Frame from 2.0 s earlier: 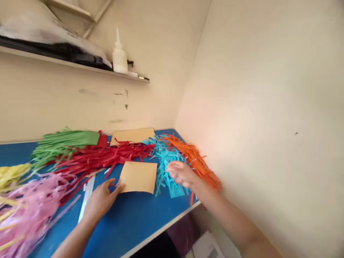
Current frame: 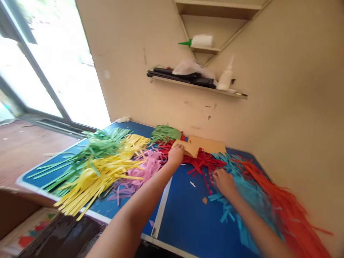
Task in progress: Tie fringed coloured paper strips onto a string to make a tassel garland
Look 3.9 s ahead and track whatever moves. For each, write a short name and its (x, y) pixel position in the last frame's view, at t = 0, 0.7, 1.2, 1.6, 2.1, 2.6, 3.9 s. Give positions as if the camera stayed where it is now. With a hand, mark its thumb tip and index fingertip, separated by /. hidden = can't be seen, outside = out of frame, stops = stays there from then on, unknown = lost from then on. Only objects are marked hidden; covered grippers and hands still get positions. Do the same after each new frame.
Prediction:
left hand: (189, 149)/(186, 144) outside unknown
right hand: (215, 174)/(213, 174) (211, 177)/(214, 178) (204, 255)/(204, 247) outside outside (194, 251)/(185, 257) outside

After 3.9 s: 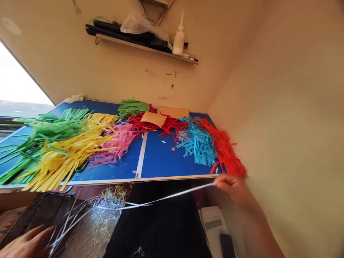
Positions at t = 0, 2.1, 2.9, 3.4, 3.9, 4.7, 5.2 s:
white ribbon string: (150, 203) hidden hidden hidden (166, 193) stops
orange fringed paper strip: (223, 147) (224, 137) (241, 97) (169, 115) (152, 162) (161, 167) (161, 168)
right hand: (218, 181)/(218, 185) (221, 132)/(225, 131) (250, 81)/(244, 84) (171, 113)/(171, 117) (154, 173)/(152, 175) (178, 156)/(179, 150) (173, 165)/(174, 168)

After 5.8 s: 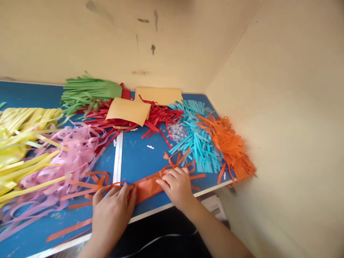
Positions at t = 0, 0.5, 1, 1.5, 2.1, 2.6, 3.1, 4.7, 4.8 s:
orange fringed paper strip: (147, 188) (147, 187) (148, 189) (147, 184) (152, 185) (148, 187) (142, 189) (141, 201) (145, 193)
left hand: (134, 188)/(131, 191) (133, 185)/(128, 193) (139, 198)/(142, 197) (139, 201)/(134, 191) (140, 196)/(147, 191) (142, 190)/(140, 179) (140, 194)/(136, 186) (118, 214)/(116, 197) (146, 225)/(147, 198)
right hand: (157, 177)/(165, 183) (157, 174)/(163, 179) (163, 198)/(155, 191) (161, 184)/(162, 184) (166, 186)/(164, 186) (157, 181)/(159, 179) (154, 194)/(148, 178) (154, 206)/(154, 210) (152, 206)/(152, 209)

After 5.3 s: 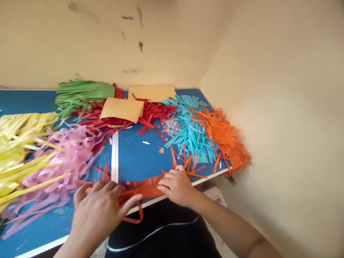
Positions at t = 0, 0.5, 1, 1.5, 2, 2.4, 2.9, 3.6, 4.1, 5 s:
orange fringed paper strip: (146, 188) (151, 188) (151, 188) (155, 186) (151, 190) (152, 186) (146, 186) (146, 184) stops
left hand: (139, 193)/(126, 189) (143, 186)/(137, 194) (138, 188)/(134, 197) (140, 191)/(144, 192) (141, 206)/(145, 198) (144, 200)/(142, 195) (133, 199)/(137, 194) (133, 188)/(130, 194) (130, 186)/(138, 188) (128, 191)/(133, 189)
right hand: (157, 184)/(161, 187) (157, 180)/(163, 181) (154, 178)/(163, 177) (172, 167)/(170, 164) (167, 200)/(163, 195) (172, 180)/(170, 182) (159, 183)/(157, 183) (161, 173)/(168, 176) (157, 176)/(157, 176) (161, 174)/(161, 177)

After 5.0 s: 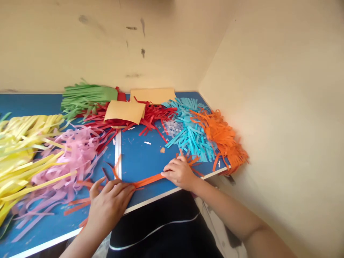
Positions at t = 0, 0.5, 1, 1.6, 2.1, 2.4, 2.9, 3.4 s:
orange fringed paper strip: (148, 181) (150, 179) (153, 179) (149, 177) (147, 179) (150, 180) (152, 179) (154, 176)
left hand: (131, 190)/(136, 188) (136, 183)/(132, 186) (137, 184)/(146, 183) (144, 182)/(144, 183) (136, 185)/(143, 182) (135, 189)/(140, 186) (140, 182)/(136, 185) (147, 179)/(150, 180)
right hand: (162, 173)/(163, 176) (164, 172)/(169, 175) (162, 174)/(164, 177) (158, 176)/(161, 178) (154, 176)/(157, 180) (161, 174)/(164, 176) (163, 173)/(166, 175) (158, 173)/(161, 175)

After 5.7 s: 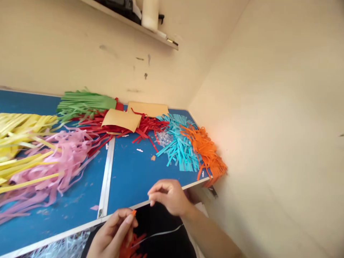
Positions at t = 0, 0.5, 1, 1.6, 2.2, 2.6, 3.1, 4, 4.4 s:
white ribbon string: (159, 234) (159, 234) (159, 234) (159, 234) (159, 234) (159, 234) (159, 234) (125, 256) (186, 230)
orange fringed paper strip: (131, 228) (143, 218) (141, 224) (137, 234) (141, 232) (147, 232) (150, 228) (151, 243) (177, 233)
left hand: (134, 216)/(137, 221) (144, 214)/(146, 215) (142, 219)/(144, 228) (141, 232)/(143, 227) (147, 233)/(146, 231) (152, 231)/(150, 230) (150, 232)/(154, 231) (155, 239)/(148, 242) (180, 236)/(174, 239)
right hand: (149, 188)/(149, 190) (151, 207)/(149, 213) (147, 218)/(146, 221) (148, 224)/(149, 219) (145, 231)/(146, 229) (153, 228)/(151, 229) (155, 227)/(151, 225) (167, 230)/(162, 226) (178, 228)/(176, 231)

